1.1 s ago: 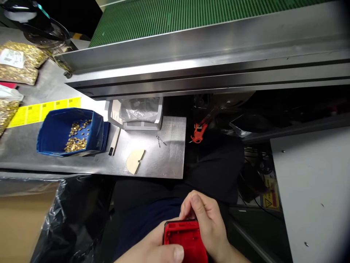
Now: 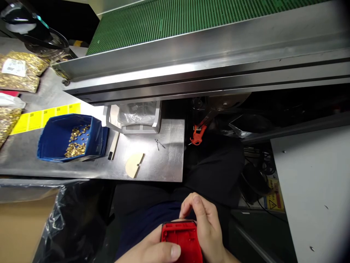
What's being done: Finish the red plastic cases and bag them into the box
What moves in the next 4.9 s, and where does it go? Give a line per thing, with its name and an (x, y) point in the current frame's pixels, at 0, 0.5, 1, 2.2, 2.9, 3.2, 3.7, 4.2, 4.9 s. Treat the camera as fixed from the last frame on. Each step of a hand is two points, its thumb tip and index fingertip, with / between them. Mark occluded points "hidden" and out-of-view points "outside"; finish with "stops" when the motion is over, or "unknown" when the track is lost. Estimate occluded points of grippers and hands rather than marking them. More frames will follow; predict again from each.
red plastic case with black trim: (181, 243) (180, 239) (179, 247) (168, 260) (173, 233) (173, 233) (174, 237) (175, 244) (175, 244)
metal nail clipper: (159, 144) (159, 144) (159, 144) (155, 148) (171, 211) (171, 211) (172, 210) (169, 217) (193, 190)
right hand: (195, 196)/(186, 219) (195, 196)/(182, 220) (198, 205)/(183, 223) (157, 150)/(158, 147) (181, 221)/(175, 215) (181, 220)/(175, 215) (183, 218)/(176, 215) (182, 227)/(172, 216) (199, 198)/(195, 191)

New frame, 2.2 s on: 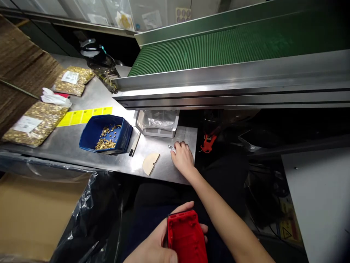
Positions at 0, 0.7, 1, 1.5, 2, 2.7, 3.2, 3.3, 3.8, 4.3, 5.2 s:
red plastic case with black trim: (186, 237) (190, 217) (190, 217) (190, 222) (192, 227) (192, 226) (191, 224) (190, 224) (192, 228) (176, 215) (161, 191)
metal nail clipper: (172, 148) (190, 197) (190, 198) (190, 198) (187, 204) (209, 184) (189, 204) (189, 204) (203, 167) (179, 148) (172, 151)
left hand: outside/(193, 206) (191, 224)/(195, 190) (194, 223)/(196, 188) (193, 222)/(194, 189) (190, 219)/(197, 193) (189, 230)/(199, 196) (190, 221)/(201, 194) (190, 221)/(201, 194) (189, 229)/(200, 197) (171, 215)/(184, 189) (168, 191)/(163, 173)
right hand: (173, 151)/(174, 148) (197, 209)/(191, 204) (197, 209)/(191, 204) (198, 208)/(192, 204) (198, 215)/(188, 205) (213, 192)/(210, 185) (200, 213)/(192, 204) (201, 214)/(192, 205) (203, 174)/(202, 168) (178, 152)/(180, 150) (178, 165)/(178, 165)

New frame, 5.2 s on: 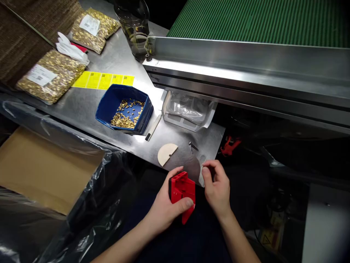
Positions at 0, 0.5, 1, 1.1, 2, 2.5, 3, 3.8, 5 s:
red plastic case with black trim: (182, 194) (198, 201) (195, 202) (195, 201) (201, 206) (199, 205) (197, 198) (196, 199) (202, 211)
left hand: (193, 200)/(183, 170) (195, 178)/(198, 175) (187, 172)/(197, 174) (186, 170)/(197, 175) (200, 188)/(208, 189) (199, 193)/(207, 186) (201, 234)/(186, 163) (204, 234)/(180, 164) (202, 197)/(208, 188)
right hand: (205, 169)/(202, 167) (201, 235)/(197, 220) (200, 226)/(196, 228) (199, 225)/(196, 227) (202, 215)/(197, 220) (200, 215)/(194, 217) (205, 227)/(197, 224) (237, 227)/(204, 225) (201, 205)/(195, 198)

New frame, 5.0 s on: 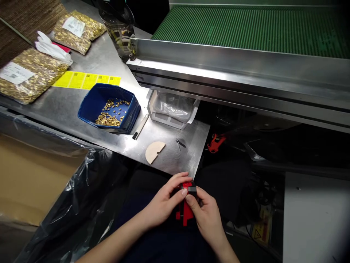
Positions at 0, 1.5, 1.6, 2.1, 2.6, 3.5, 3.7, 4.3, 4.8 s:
red plastic case with black trim: (187, 202) (182, 191) (183, 191) (187, 187) (174, 182) (135, 232) (140, 230) (149, 232) (150, 234)
beige semicircular pad: (154, 151) (154, 151) (154, 151) (154, 151) (154, 151) (167, 168) (157, 227) (150, 239) (152, 237)
left hand: (186, 188)/(193, 181) (178, 176)/(182, 174) (178, 176)/(183, 173) (172, 174)/(180, 168) (154, 172)/(172, 160) (129, 198)/(154, 195) (138, 193)/(158, 196) (153, 195)/(166, 206) (154, 196)/(166, 205)
right hand: (186, 196)/(181, 191) (180, 209)/(180, 201) (182, 205)/(181, 203) (193, 194)/(190, 189) (183, 184)/(174, 179) (165, 176)/(163, 171) (164, 233)/(160, 229) (159, 247)/(165, 245) (161, 244)/(167, 247)

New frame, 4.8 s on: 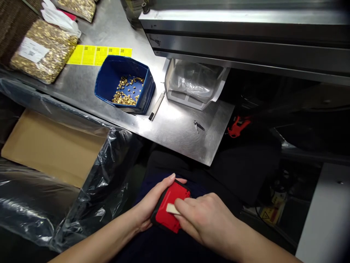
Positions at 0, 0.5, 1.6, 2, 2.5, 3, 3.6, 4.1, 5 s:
red plastic case with black trim: (171, 206) (169, 209) (166, 200) (167, 200) (168, 203) (167, 204) (159, 185) (159, 175) (165, 173)
beige semicircular pad: (173, 209) (176, 210) (180, 205) (182, 201) (165, 210) (170, 209) (179, 144) (176, 131) (176, 131)
orange air blow gun: (239, 126) (239, 126) (239, 126) (239, 126) (239, 126) (239, 126) (239, 126) (233, 129) (191, 178)
left hand: (173, 174)/(184, 183) (173, 177)/(182, 184) (170, 172)/(182, 181) (170, 171)/(181, 180) (171, 173)/(182, 182) (168, 172)/(180, 182) (154, 161)/(167, 162) (152, 155)/(167, 156) (161, 159)/(166, 155)
right hand: (182, 216)/(187, 219) (182, 217)/(184, 219) (187, 209)/(188, 211) (187, 209)/(189, 212) (172, 214)/(180, 217) (174, 204)/(179, 205) (181, 140)/(184, 138) (244, 128)/(235, 120) (201, 181)/(203, 180)

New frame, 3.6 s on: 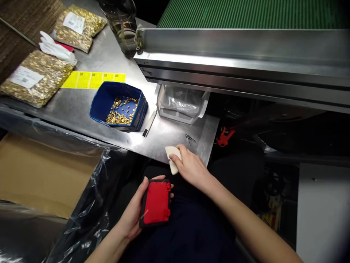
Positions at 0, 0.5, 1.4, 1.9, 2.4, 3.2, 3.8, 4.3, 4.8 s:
red plastic case with black trim: (156, 202) (156, 192) (161, 189) (167, 195) (159, 185) (177, 191) (172, 188) (181, 174) (194, 160)
beige semicircular pad: (173, 158) (170, 145) stops
orange air blow gun: (225, 136) (222, 138) (188, 191) (206, 185) (198, 199) (220, 181) (222, 139) (226, 133) (229, 133)
left hand: (150, 177)/(163, 177) (147, 171)/(162, 171) (157, 175)/(162, 170) (167, 208)/(175, 176) (167, 185)/(164, 168) (168, 200)/(188, 177) (170, 178)/(171, 166) (178, 162)/(186, 162) (184, 134)/(185, 132)
right hand: (175, 154)/(178, 151) (231, 137)/(223, 131) (197, 193)/(199, 192) (218, 193)/(221, 196) (211, 201)/(211, 200) (225, 184)/(226, 184) (226, 138)/(221, 135) (226, 141)/(222, 137) (201, 157)/(201, 159)

